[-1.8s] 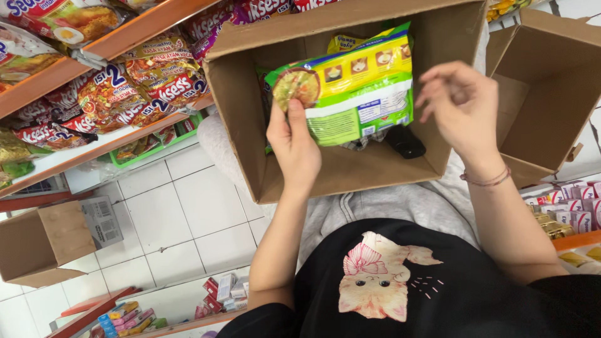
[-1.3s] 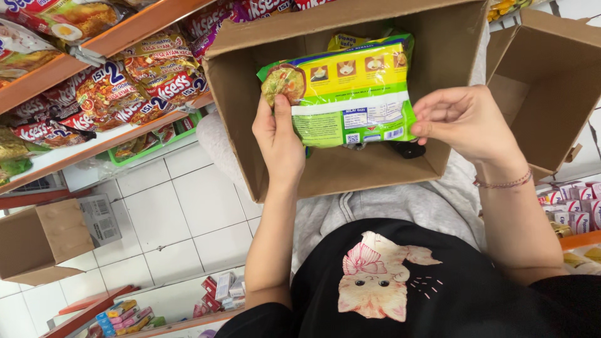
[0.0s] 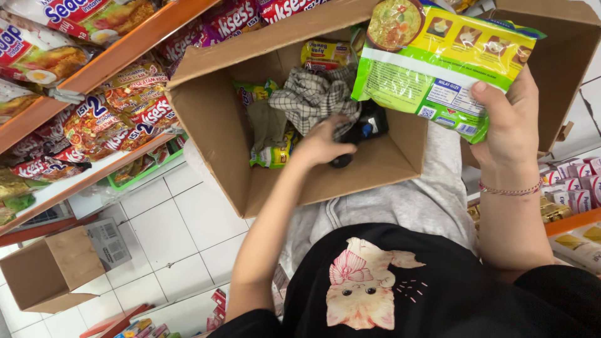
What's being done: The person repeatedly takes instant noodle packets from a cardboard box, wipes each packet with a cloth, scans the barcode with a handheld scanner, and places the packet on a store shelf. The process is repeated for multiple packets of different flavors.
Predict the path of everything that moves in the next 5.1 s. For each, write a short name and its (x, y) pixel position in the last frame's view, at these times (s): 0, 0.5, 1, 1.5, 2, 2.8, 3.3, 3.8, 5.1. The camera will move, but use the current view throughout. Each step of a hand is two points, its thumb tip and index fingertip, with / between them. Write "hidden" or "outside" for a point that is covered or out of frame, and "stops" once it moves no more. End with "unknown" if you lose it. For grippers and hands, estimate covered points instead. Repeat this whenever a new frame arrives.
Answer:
green Mie Sedaap Soto noodle packet: (443, 66) (448, 50) (415, 45) (413, 50) (354, 87) (108, 93) outside outside outside
black handheld barcode scanner: (362, 131) (332, 149) (407, 196) (423, 192) (101, 172) hidden hidden hidden hidden
left hand: (353, 149)/(345, 116) (349, 193)/(334, 138) (398, 244)/(411, 190) (404, 238)/(418, 205) (304, 176)/(278, 121) outside/(10, 128) outside outside outside
right hand: (475, 85)/(484, 55) (489, 60)/(501, 25) (443, 54)/(467, 5) (438, 60)/(465, 8) (389, 153)/(432, 76) (163, 75)/(147, 48) outside outside outside

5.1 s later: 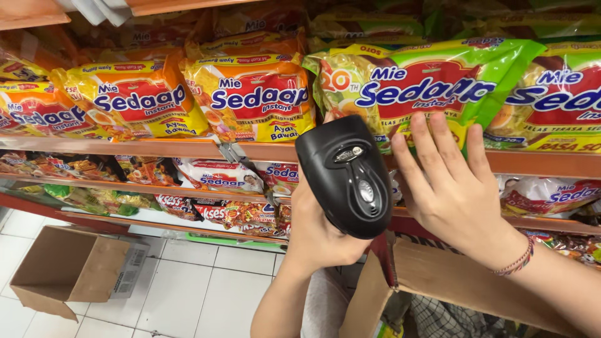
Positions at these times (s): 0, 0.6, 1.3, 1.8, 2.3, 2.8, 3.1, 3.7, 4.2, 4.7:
green Mie Sedaap Soto noodle packet: (421, 92) (409, 95) (410, 102) (417, 106) (419, 106) (403, 168) stops
black handheld barcode scanner: (345, 177) (351, 170) (340, 165) (347, 168) (332, 168) (317, 206) (406, 323) (415, 332) (400, 315) (393, 314)
green Mie Sedaap Soto noodle packet: (388, 329) (388, 329) (388, 329) (388, 329) (388, 329) (388, 329) (388, 329) (389, 328) (389, 328) outside
left hand: (376, 216)/(362, 172) (374, 214)/(358, 153) (365, 206)/(351, 156) (363, 210)/(352, 153) (364, 211)/(346, 162) (362, 250)/(354, 227) outside/(418, 330) outside outside/(410, 331) outside/(409, 330)
right hand: (408, 168)/(397, 129) (402, 167)/(393, 130) (413, 191)/(409, 153) (415, 185)/(427, 138) (415, 188)/(426, 145) (441, 222)/(450, 188) (492, 285)/(507, 260) outside/(441, 329) (391, 324)/(397, 313) outside

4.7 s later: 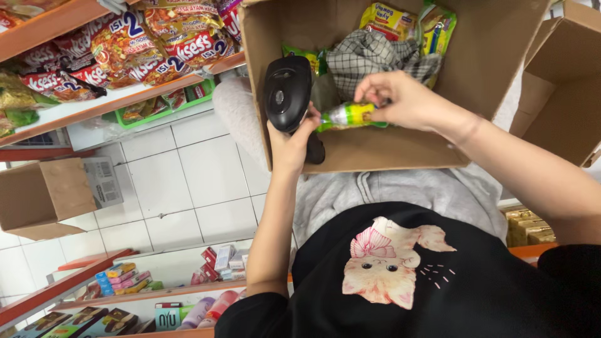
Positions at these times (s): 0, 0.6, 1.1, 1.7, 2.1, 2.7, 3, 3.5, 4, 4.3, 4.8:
black handheld barcode scanner: (288, 96) (361, 128) (339, 100) (311, 82) (371, 124) (418, 146) (390, 120) (282, 109) (247, 55) outside outside
green Mie Sedaap Soto noodle packet: (351, 116) (475, 137) (452, 95) (414, 72) (440, 7) (454, 1) outside outside outside outside hidden
left hand: (317, 120)/(311, 105) (356, 176)/(378, 95) (347, 144)/(362, 94) (334, 130)/(326, 55) (383, 161)/(353, 95) (414, 184)/(411, 130) (404, 148)/(388, 86) (294, 143)/(306, 31) (265, 107)/outside (206, 62)/outside unknown
right hand: (372, 121)/(361, 105) (471, 110)/(490, 87) (487, 47)/(518, 22) (438, 84)/(422, 57) (492, 16)/outside (510, 19)/outside (496, 30)/(443, 9) (399, 54)/outside outside outside unknown

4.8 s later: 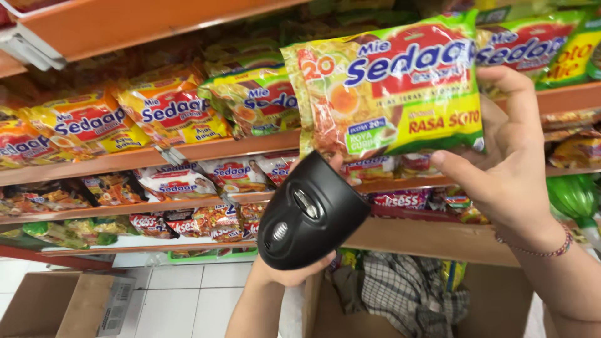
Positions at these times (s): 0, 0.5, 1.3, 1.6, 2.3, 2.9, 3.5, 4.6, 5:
black handheld barcode scanner: (310, 213) (306, 173) (324, 199) (371, 307) (378, 319) (369, 302) (373, 295) (391, 337) (405, 332)
green Mie Sedaap Soto noodle packet: (387, 92) (369, 45) (365, 38) stops
yellow-orange Mie Sedaap Ayam Bawang noodle packet: (426, 279) (426, 279) (426, 279) (426, 279) (426, 279) (426, 279) (428, 277) outside outside
black-and-white checkered cloth: (411, 296) (411, 296) (411, 296) (411, 296) (411, 296) (413, 326) outside stops
left hand: (336, 252)/(316, 171) (342, 159)/(281, 104) (332, 247)/(325, 139) outside/(366, 299) outside/(368, 317) (376, 325)/(357, 303) (382, 318)/(365, 300) outside/(377, 307) outside/(408, 324)
right hand: (433, 152)/(481, 72) (413, 83)/(413, 77) (405, 133)/(397, 119) (429, 220)/(427, 207) (402, 310)/(398, 290) (400, 282)/(400, 273) (420, 276)/(415, 270) (430, 317)/(429, 288) outside/(418, 305)

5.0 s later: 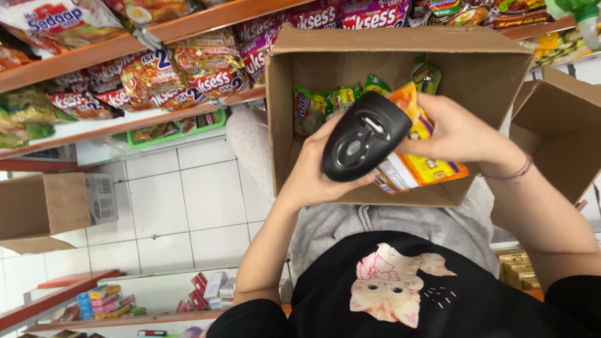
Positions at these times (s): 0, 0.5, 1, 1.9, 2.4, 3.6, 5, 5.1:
black handheld barcode scanner: (364, 138) (345, 103) (421, 163) (285, 122) (186, 125) outside (172, 81) (259, 114)
yellow-orange Mie Sedaap Ayam Bawang noodle packet: (418, 146) (427, 69) (450, 41) (331, 119) (227, 57) hidden hidden hidden
left hand: (375, 179)/(367, 128) (369, 135)/(318, 87) (420, 193)/(416, 159) (300, 163)/(315, 104) (195, 124)/(210, 73) outside (216, 129)/(186, 65) (277, 156)/(262, 107)
right hand: (396, 147)/(382, 113) (441, 91)/(424, 63) (463, 70)/(447, 43) (378, 114)/(390, 57) (317, 57)/outside outside outside (302, 9)/outside

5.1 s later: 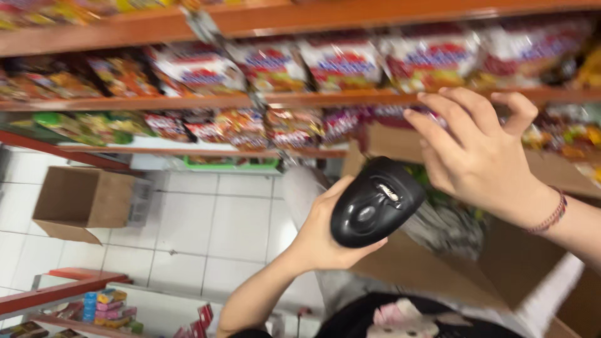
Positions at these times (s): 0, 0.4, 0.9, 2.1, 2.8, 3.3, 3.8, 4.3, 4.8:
black handheld barcode scanner: (377, 203) (417, 234) (393, 225) (388, 210) (439, 231) stops
black-and-white checkered cloth: (446, 230) (446, 230) (456, 230) (505, 253) (505, 253) (505, 253) (505, 253) hidden hidden
olive green cloth: hidden (382, 198) (382, 198) (438, 203) (409, 206) (405, 204) (432, 212) (442, 233) (443, 235)
green Mie Sedaap Soto noodle packet: hidden hidden (434, 203) (434, 203) (434, 203) (446, 190) (469, 219) (479, 236) (479, 238)
left hand: (382, 239)/(378, 196) (407, 252)/(400, 233) (396, 241)/(384, 226) (390, 228)/(385, 195) (398, 206)/(400, 196) (400, 210)/(397, 194) (444, 234)/(434, 196) (459, 255)/(451, 216) (454, 253)/(449, 221)
right hand: (431, 136)/(414, 113) (451, 218)/(446, 210) (439, 232)/(434, 223) (451, 197)/(445, 194) (446, 191)/(444, 177) (445, 199)/(452, 186) (509, 234)/(514, 213) (550, 223)/(514, 210) (528, 229)/(503, 216)

